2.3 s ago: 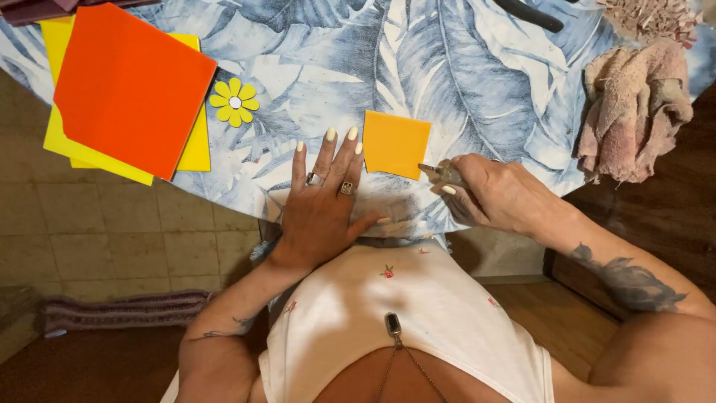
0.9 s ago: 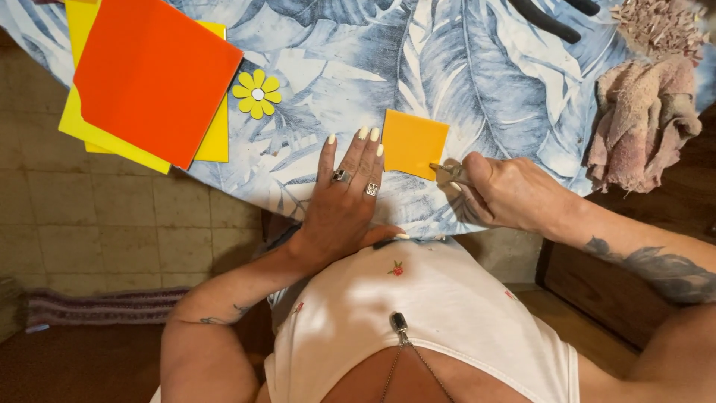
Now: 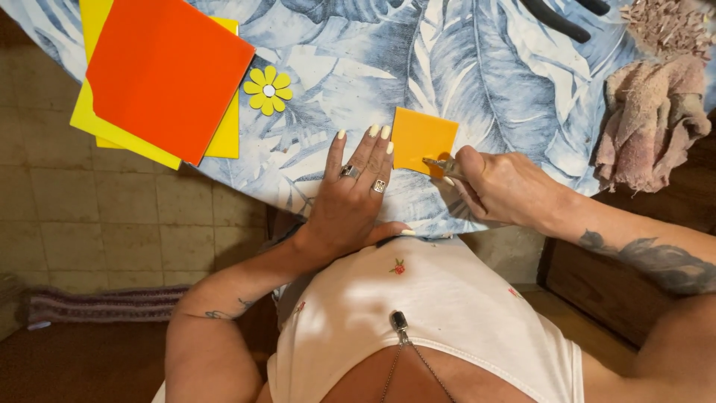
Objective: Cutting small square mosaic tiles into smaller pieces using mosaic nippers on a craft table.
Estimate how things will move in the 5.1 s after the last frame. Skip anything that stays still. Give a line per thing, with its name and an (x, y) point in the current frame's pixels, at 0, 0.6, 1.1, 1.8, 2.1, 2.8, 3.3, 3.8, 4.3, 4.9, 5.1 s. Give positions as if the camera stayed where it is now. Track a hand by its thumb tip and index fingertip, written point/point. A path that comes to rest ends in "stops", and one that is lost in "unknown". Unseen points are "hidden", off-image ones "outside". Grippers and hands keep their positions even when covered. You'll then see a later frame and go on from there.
clear-handled glass cutter: (450, 167) (437, 163) (419, 158) (481, 159) (481, 159) (478, 157) (477, 156) (470, 154) (459, 150) (440, 145) (435, 143)
left hand: (416, 234)/(392, 150) (414, 228)/(391, 152) (415, 228)/(389, 154) (417, 208)/(396, 129) (410, 208)/(394, 129) (411, 207)/(394, 132) (415, 212)/(394, 133) stops
right hand: (452, 183)/(468, 176) (439, 181)/(453, 171) (421, 179)/(434, 166) (488, 172)/(494, 159) (484, 172)/(490, 159) (482, 170)/(487, 160) (479, 169)/(489, 160) (470, 173)/(484, 161) (460, 166)/(475, 156) (439, 165)/(457, 154) (436, 161)/(450, 152)

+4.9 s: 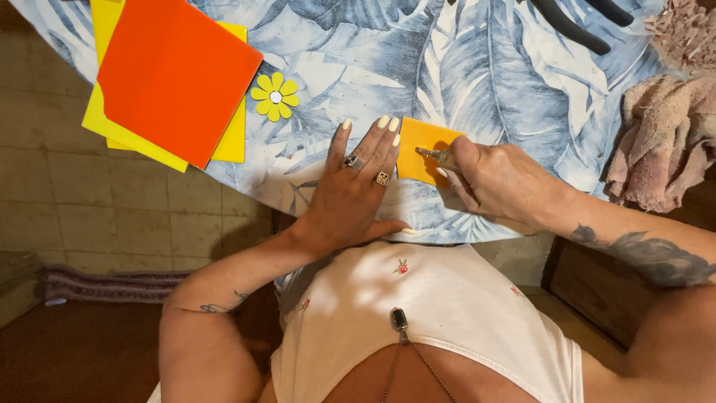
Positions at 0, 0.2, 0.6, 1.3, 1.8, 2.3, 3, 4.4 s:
clear-handled glass cutter: (445, 158) (440, 156) (430, 154) (508, 170) (510, 178) (526, 87) stops
black-handled pliers: (573, 19) (573, 19) (573, 19) (573, 19) (573, 19) (587, 2) (566, 162) (532, 181)
orange-yellow glass tile: (428, 150) (428, 150) (428, 150) (428, 150) (430, 154) (436, 150) (421, 132) (435, 139)
left hand: (418, 227)/(397, 141) (418, 228)/(397, 142) (419, 231)/(397, 148) (414, 192)/(412, 120) (414, 183)/(423, 120) (431, 179)/(437, 114) (407, 142)/(392, 98) (420, 144)/(412, 103)
right hand: (443, 177)/(462, 167) (440, 174)/(455, 165) (422, 173)/(442, 159) (530, 182)/(546, 162) (541, 184)/(545, 163) (590, 26)/(615, 7) (584, 185)/(581, 179) (555, 195)/(542, 199)

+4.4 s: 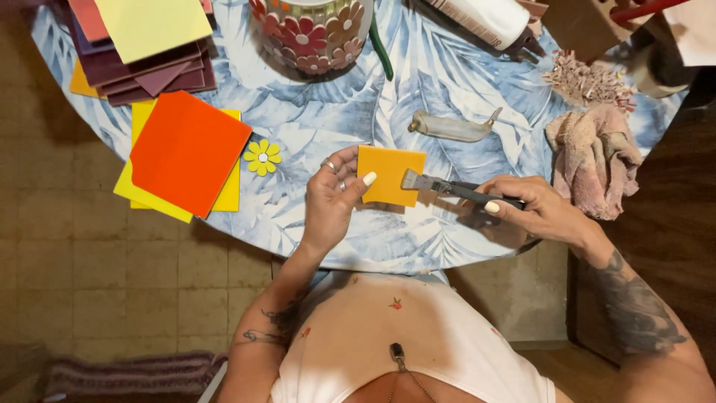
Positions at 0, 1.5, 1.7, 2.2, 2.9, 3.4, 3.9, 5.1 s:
black-handled pliers: (459, 191) (457, 193) (457, 193) (459, 194) (469, 203) (492, 219) (477, 210) (463, 208)
orange-yellow glass tile: (390, 176) (400, 177) (401, 178) (402, 177) (391, 185) (392, 180) (408, 192) (405, 192)
left hand: (370, 176)/(363, 148) (384, 174)/(388, 169) (388, 174)/(390, 174) (390, 179)/(394, 164) (382, 185)/(377, 174) (385, 181)/(376, 172) (398, 192)/(394, 180) (396, 193)/(389, 182)
right hand: (490, 205)/(486, 213) (485, 217)/(484, 204) (484, 217)/(483, 205) (484, 214)/(481, 207) (492, 227)/(464, 193) (525, 236)/(495, 227) (508, 235)/(473, 201) (500, 230)/(461, 195)

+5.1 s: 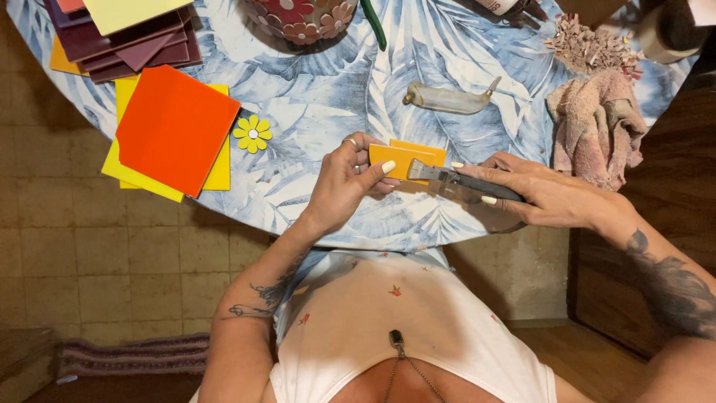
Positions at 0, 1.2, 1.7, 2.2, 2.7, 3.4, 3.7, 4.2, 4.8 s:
black-handled pliers: (461, 181) (470, 194) (511, 192) (563, 114) (508, 36) (501, 43) stops
green-handled mosaic nippers: (374, 22) (374, 22) (374, 22) (374, 22) (374, 22) outside outside outside outside
orange-yellow glass tile: (401, 165) (403, 161) (391, 175) (385, 179) stops
wide orange-yellow glass strip: (420, 150) (420, 150) (420, 150) (444, 175) (419, 126) (348, 175) (320, 181) (246, 147) outside
narrow orange-yellow glass strip: hidden (400, 177) (387, 194) (378, 193) stops
left hand: (390, 164)/(383, 153) (392, 159)/(390, 156) (392, 165)/(376, 141) (409, 171)/(405, 157) (373, 122)/(375, 113) (319, 173)/(320, 169) (302, 179)/(308, 173) (238, 151)/(236, 142) outside
right hand: (498, 202)/(458, 166) (494, 221)/(465, 189) (531, 229)/(487, 209) (521, 146)/(514, 113) (464, 53)/(484, 34) outside outside outside (461, 23)/(454, 17)

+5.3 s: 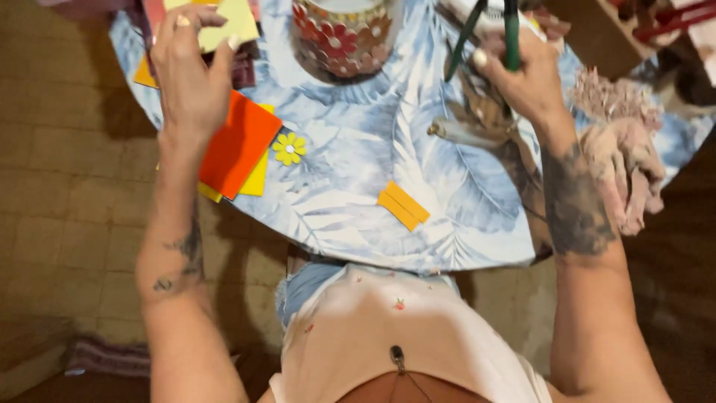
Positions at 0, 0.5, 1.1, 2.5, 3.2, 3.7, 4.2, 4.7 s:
green-handled mosaic nippers: (490, 20) (494, 48) (532, 190) (560, 190) (552, 179) (466, 174) (458, 174) (457, 175)
orange-yellow glass tile: (407, 201) (407, 201) (409, 212) (479, 153) (457, 147) (407, 179) stops
wide orange-yellow glass strip: (200, 4) (197, 22) stops
left hand: (228, 39)/(218, 24) (383, 220)/(386, 206) (394, 215)/(403, 194) (483, 165)/(492, 150) (472, 140)/(476, 136) (402, 179)/(412, 178) stops
right hand: (479, 52)/(483, 42) (471, 57)/(496, 21) (498, 205)/(483, 206) (579, 223)/(572, 193) (563, 213)/(562, 183) (491, 199)/(487, 176) (488, 196)/(484, 176) (486, 193)/(484, 179)

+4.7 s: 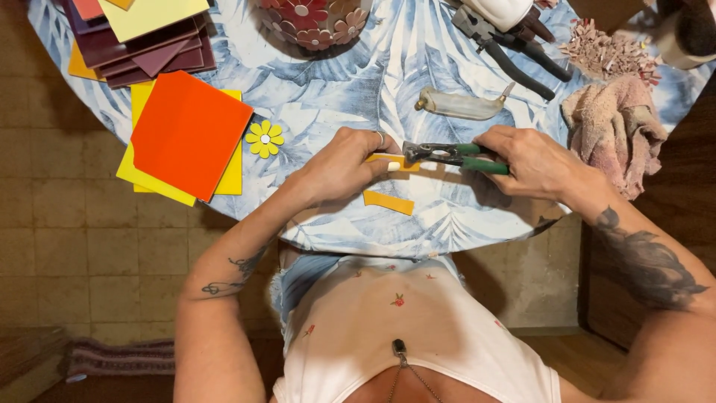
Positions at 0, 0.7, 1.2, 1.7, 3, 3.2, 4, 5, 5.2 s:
green-handled mosaic nippers: (452, 156) (461, 149) (450, 153) (451, 154) (450, 152) (445, 156) (443, 158) (522, 134) (539, 154)
left hand: (386, 163)/(396, 160) (365, 153)/(366, 148) (376, 154)/(377, 151) (376, 155)/(378, 152) (379, 157)/(382, 154) (382, 158)/(385, 156) (383, 160)/(386, 158) (373, 144)/(397, 128) (393, 150)/(399, 123)
right hand: (481, 167)/(477, 151) (488, 160)/(490, 153) (482, 173)/(473, 144) (479, 173)/(473, 144) (478, 171)/(473, 150) (476, 175)/(470, 151) (471, 172)/(468, 153) (497, 171)/(483, 156) (504, 179)/(478, 166)

